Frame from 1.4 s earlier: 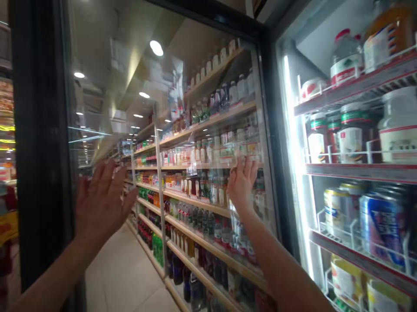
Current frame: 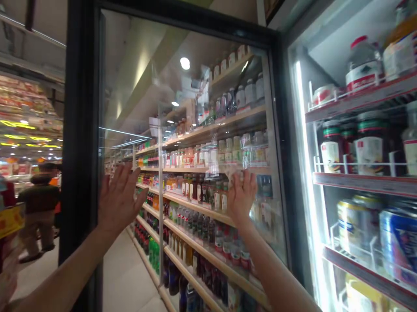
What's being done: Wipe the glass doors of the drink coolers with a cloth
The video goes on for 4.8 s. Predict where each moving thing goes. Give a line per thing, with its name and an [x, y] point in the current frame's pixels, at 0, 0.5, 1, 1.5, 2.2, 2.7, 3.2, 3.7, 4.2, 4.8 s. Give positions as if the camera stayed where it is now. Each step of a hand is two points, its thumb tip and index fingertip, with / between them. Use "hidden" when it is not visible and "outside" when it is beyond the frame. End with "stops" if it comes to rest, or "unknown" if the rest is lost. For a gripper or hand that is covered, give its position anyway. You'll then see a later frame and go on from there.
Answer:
crumpled whitish cloth: [240, 172] [204, 179] [208, 184] [236, 178] [256, 188] [210, 170] [233, 165] [223, 142] [162, 118] [228, 130]
black-framed glass cooler door: [189, 169] [183, 165] [181, 166] [186, 165] [184, 161] [183, 159] [184, 156] [185, 160] [190, 158] [199, 154]
left hand: [145, 188]/[139, 167] [147, 185]/[141, 165] [147, 186]/[140, 165] [151, 186]/[141, 166] [155, 188]/[142, 169] [188, 184]/[185, 165] [225, 169]/[226, 154] [223, 155]/[226, 141] [182, 131]/[173, 112] [230, 147]/[235, 130]
right hand: [227, 191]/[226, 178] [205, 194]/[202, 183] [216, 198]/[209, 187] [228, 194]/[226, 185] [248, 201]/[246, 190] [211, 186]/[207, 170] [236, 189]/[243, 170] [227, 187]/[226, 170] [227, 188]/[226, 170] [223, 191]/[225, 171]

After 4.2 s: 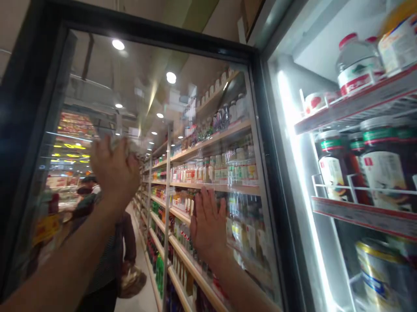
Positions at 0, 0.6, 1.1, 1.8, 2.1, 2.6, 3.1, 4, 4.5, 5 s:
crumpled whitish cloth: [121, 145] [193, 152] [195, 157] [198, 153] [181, 157] [191, 168] [178, 174] hidden hidden [117, 180]
black-framed glass cooler door: [153, 182] [160, 178] [157, 180] [166, 180] [166, 178] [179, 189] [187, 186] hidden hidden hidden
left hand: [145, 155]/[136, 138] [197, 169]/[201, 151] [198, 169]/[201, 150] [200, 169]/[202, 149] [181, 170]/[181, 147] [184, 179]/[190, 163] [173, 186]/[179, 171] unknown
right hand: [197, 215]/[196, 194] [189, 219]/[193, 196] [194, 223]/[194, 200] [199, 223]/[197, 200] [197, 224]/[195, 201] [193, 220]/[191, 199] [192, 214]/[192, 196] unknown

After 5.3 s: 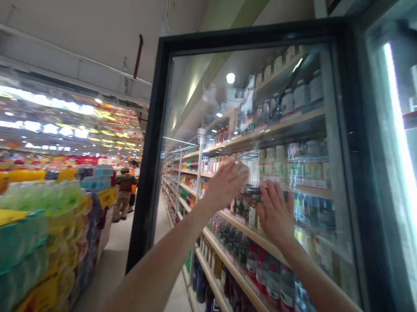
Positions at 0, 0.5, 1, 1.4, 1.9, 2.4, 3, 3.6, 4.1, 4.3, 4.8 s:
crumpled whitish cloth: [241, 172] [216, 170] [231, 155] [255, 150] [222, 181] [244, 194] [255, 199] [304, 214] [257, 218] [294, 231] [250, 228]
black-framed glass cooler door: [248, 178] [232, 181] [226, 178] [227, 179] [228, 181] [228, 178] [231, 180] [235, 184] [231, 185] [230, 182] [227, 183]
left hand: [229, 181]/[236, 168] [210, 190]/[198, 166] [205, 191]/[194, 169] unknown
right hand: [259, 204]/[262, 185] [205, 183]/[204, 168] [234, 170]/[233, 158] [249, 168]/[250, 154] [241, 192]/[235, 177] [244, 212]/[238, 196] [257, 218]/[256, 201] [272, 224]/[272, 206] [259, 239]/[255, 220] [267, 249]/[262, 228] [254, 251]/[249, 231]

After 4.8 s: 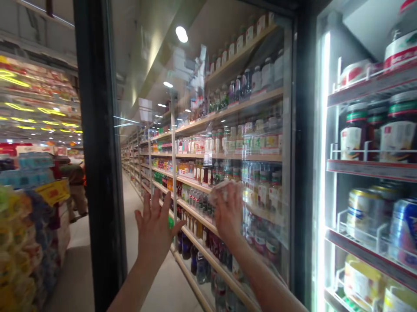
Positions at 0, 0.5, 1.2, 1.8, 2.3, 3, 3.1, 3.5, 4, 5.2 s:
crumpled whitish cloth: [223, 190] [228, 198] [210, 210] [219, 186] [203, 184] [229, 144] [202, 126] [178, 100] [160, 109] [165, 163]
black-framed glass cooler door: [202, 156] [207, 158] [208, 158] [210, 158] [213, 158] [222, 154] [220, 153] [218, 158] [217, 157] [222, 159]
right hand: [227, 205]/[222, 192] [232, 210]/[225, 198] [227, 218]/[216, 209] [224, 199]/[218, 194] [211, 199]/[211, 181] [227, 192]/[223, 176] stops

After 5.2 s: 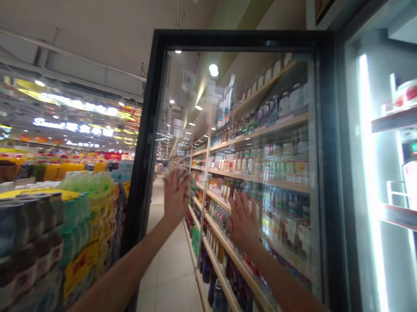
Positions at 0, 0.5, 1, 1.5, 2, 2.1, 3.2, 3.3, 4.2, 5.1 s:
crumpled whitish cloth: [182, 180] [203, 212] [181, 172] [211, 164] [253, 146] [246, 149] [272, 177] [272, 177] [275, 175] [241, 198]
black-framed glass cooler door: [231, 182] [235, 181] [227, 194] [218, 195] [211, 196] [212, 196] [212, 181] [211, 182] [213, 179] [212, 178]
left hand: [185, 192]/[190, 179] [192, 210]/[204, 207] [192, 190]/[196, 177] [212, 183]/[200, 164] [209, 197]/[200, 170] [208, 197]/[200, 170] [204, 194]/[194, 171] stops
right hand: [230, 215]/[229, 199] [230, 215]/[229, 198] [232, 216]/[231, 196] [210, 191]/[212, 182] [247, 162]/[251, 152] [247, 162]/[251, 152] [274, 168]/[275, 169] unknown

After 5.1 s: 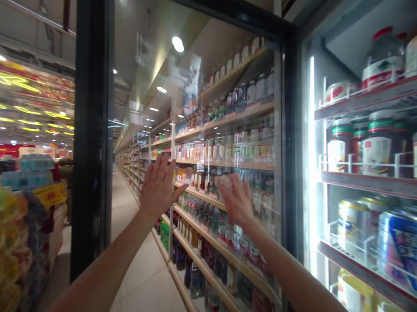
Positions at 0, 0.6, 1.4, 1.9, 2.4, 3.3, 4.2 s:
crumpled whitish cloth: [225, 183] [243, 187] [227, 202] [239, 200] [248, 158] [221, 138] [194, 159]
left hand: [186, 184]/[177, 160] [187, 184]/[177, 159] [186, 203]/[175, 182] [184, 201]/[174, 181] [183, 202]/[173, 182] [181, 201]/[173, 182] [185, 189]/[182, 170]
right hand: [231, 196]/[225, 183] [240, 201]/[236, 187] [230, 212]/[223, 199] [235, 213]/[227, 201] [239, 179]/[238, 164] [227, 149]/[221, 134] [197, 170]/[193, 151]

